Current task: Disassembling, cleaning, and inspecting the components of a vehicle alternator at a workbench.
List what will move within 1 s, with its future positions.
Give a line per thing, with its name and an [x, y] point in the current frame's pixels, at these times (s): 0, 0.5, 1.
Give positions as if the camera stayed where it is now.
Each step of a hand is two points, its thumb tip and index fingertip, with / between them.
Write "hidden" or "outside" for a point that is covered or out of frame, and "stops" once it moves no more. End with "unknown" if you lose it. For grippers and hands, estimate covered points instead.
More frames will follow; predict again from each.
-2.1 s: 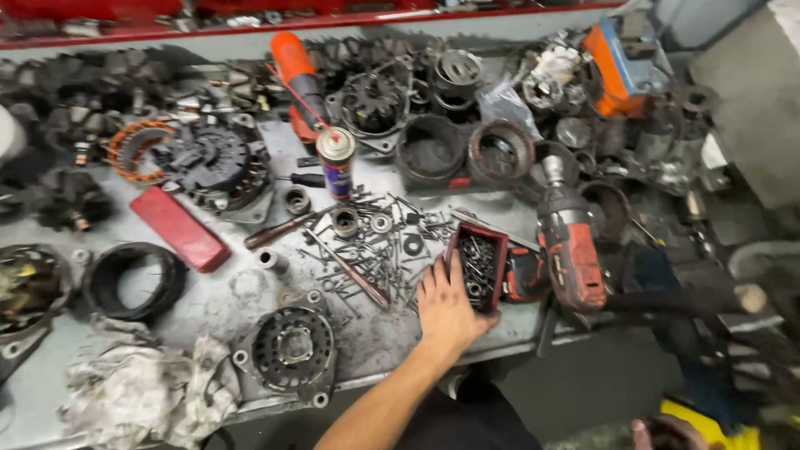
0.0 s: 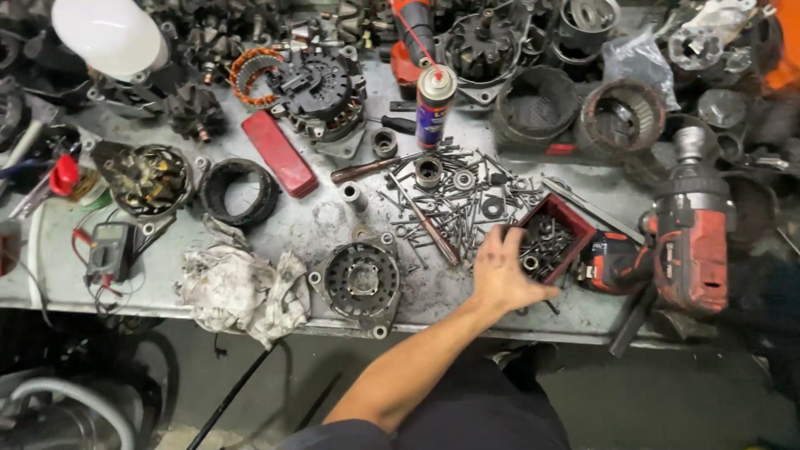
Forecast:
left hand: [557, 289]/[525, 242] [482, 302]/[461, 264] [370, 342]/[384, 362]

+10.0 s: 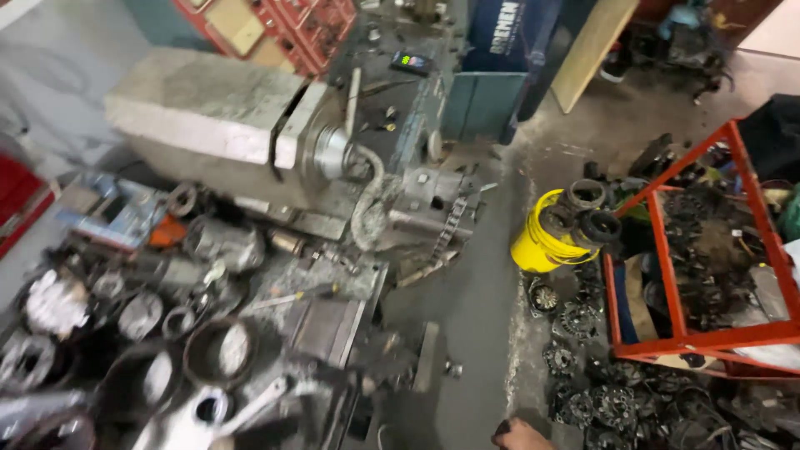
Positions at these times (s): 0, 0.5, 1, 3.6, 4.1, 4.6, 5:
brown sandpaper strip: hidden hidden hidden [289, 280] [449, 300] [520, 324] [505, 313]
right hand: [496, 439]/[497, 442] [506, 409]/[506, 409] [490, 364]/[489, 368] [313, 287]/[312, 278] [478, 329]/[478, 321] [551, 353]/[548, 349] [536, 337]/[533, 333]

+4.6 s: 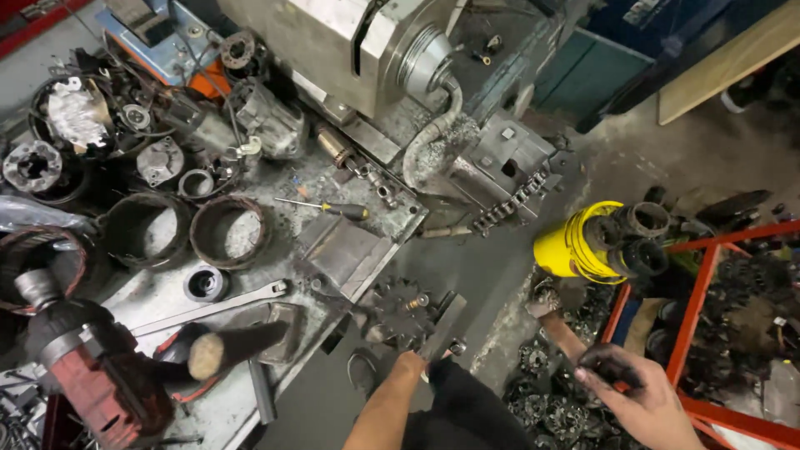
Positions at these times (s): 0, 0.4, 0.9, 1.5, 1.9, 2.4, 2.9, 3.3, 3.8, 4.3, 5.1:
brown sandpaper strip: [562, 335] [551, 318] [491, 336] [448, 328] [417, 322] [421, 315] [419, 314] [418, 321] [421, 331] [422, 313] [427, 316]
left hand: [484, 336]/[477, 314] [489, 330]/[483, 311] [437, 406]/[428, 379] [402, 395]/[406, 379] [404, 328]/[403, 311] [418, 311]/[410, 304] [414, 307]/[400, 299] [415, 306]/[402, 299] [444, 360]/[415, 310] [400, 352]/[399, 318] [404, 336]/[412, 303]
right hand: [585, 379]/[582, 373] [576, 357]/[574, 350] [529, 387]/[523, 351] [478, 367]/[468, 352] [427, 344]/[432, 310] [438, 326]/[448, 319] [431, 324]/[441, 317] [427, 336]/[433, 304] [437, 310]/[416, 295] [443, 319]/[426, 288] [440, 342]/[424, 314]

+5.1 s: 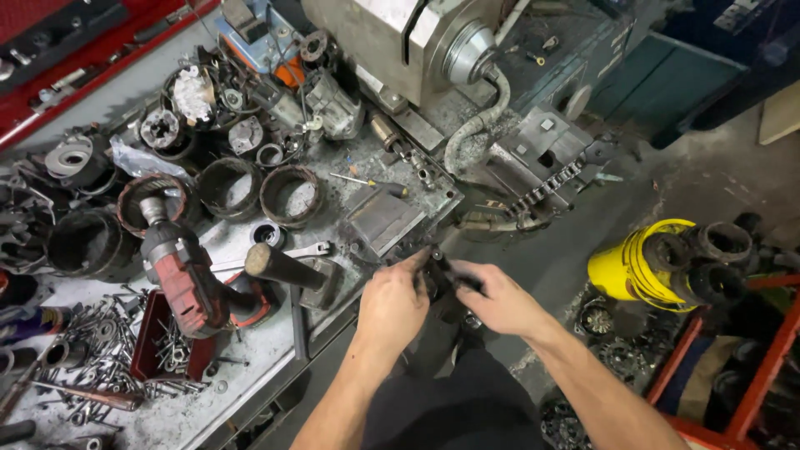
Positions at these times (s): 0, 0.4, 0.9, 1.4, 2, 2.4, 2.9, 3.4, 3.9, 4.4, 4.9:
brown sandpaper strip: [444, 269] [445, 267] [444, 267] [446, 270] [443, 249] [444, 258] [444, 256] [445, 264] stops
right hand: [453, 294]/[443, 271] [449, 298]/[438, 273] [440, 294]/[438, 264] [457, 303]/[452, 277] [446, 270]/[446, 247] [445, 267]/[453, 243] [448, 277]/[440, 263] [447, 278]/[443, 262] [460, 295]/[447, 283] [450, 296]/[444, 282] [453, 292]/[438, 268]

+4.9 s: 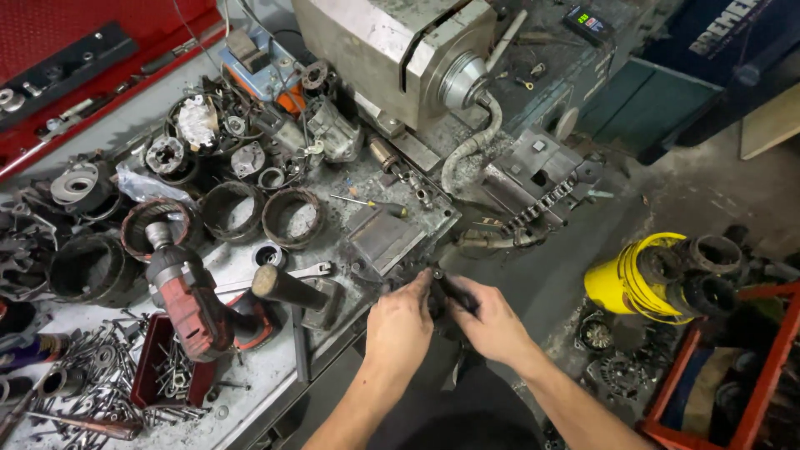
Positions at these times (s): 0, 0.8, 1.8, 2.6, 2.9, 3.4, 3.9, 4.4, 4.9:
brown sandpaper strip: [445, 283] [449, 288] [443, 290] [428, 332] [426, 279] [416, 284] [404, 367] [412, 372] [413, 359]
claw-pole alternator rotor: [436, 297] [436, 297] [436, 297] [436, 297] [436, 297] [436, 297] [409, 297] [417, 302] [416, 295]
left hand: [421, 305]/[425, 275] [418, 294]/[427, 269] [421, 283]/[431, 270] [409, 331]/[412, 302] [412, 280]/[405, 267] [367, 293]/[378, 291] [426, 312]/[398, 301] [434, 316]/[406, 303] [435, 305]/[407, 296]
right hand: [453, 308]/[438, 285] [467, 318]/[445, 286] [447, 323]/[432, 304] [436, 361]/[437, 317] [444, 298]/[451, 286] [505, 298]/[501, 295] [454, 341]/[474, 319] [461, 330]/[476, 319] [456, 327]/[473, 314]

